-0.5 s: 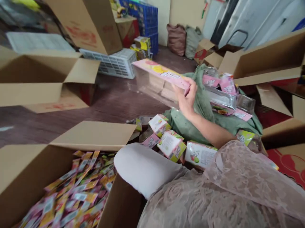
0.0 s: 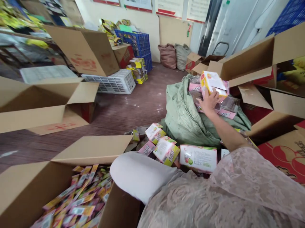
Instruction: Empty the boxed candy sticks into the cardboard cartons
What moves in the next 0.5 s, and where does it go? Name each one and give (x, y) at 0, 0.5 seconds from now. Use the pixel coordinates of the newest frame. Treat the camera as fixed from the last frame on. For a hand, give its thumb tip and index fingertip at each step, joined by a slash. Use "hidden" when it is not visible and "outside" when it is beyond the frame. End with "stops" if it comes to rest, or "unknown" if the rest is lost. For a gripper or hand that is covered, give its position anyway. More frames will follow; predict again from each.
right hand: (199, 99)/(205, 89) (102, 148)/(105, 138)

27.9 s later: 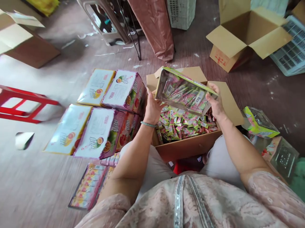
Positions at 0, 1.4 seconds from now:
green guava candy box: (186, 92) (216, 72)
left hand: (148, 86)/(159, 88) (195, 111)/(182, 106)
right hand: (203, 97)/(204, 84) (247, 88)/(239, 80)

